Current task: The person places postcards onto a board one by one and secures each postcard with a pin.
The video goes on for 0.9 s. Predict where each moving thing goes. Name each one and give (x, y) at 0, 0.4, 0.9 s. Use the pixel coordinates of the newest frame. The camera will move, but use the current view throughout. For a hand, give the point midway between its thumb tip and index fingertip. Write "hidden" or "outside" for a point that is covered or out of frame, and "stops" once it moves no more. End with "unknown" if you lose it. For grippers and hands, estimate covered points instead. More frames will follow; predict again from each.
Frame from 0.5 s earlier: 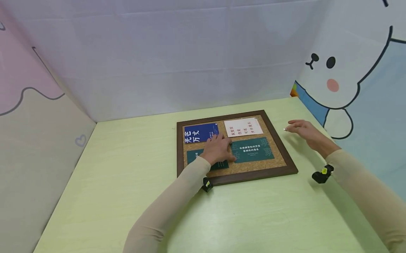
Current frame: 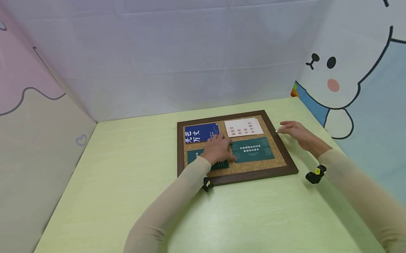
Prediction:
small white pushpin: (277, 132) (269, 135) hidden
right hand: (277, 130) (270, 134) unknown

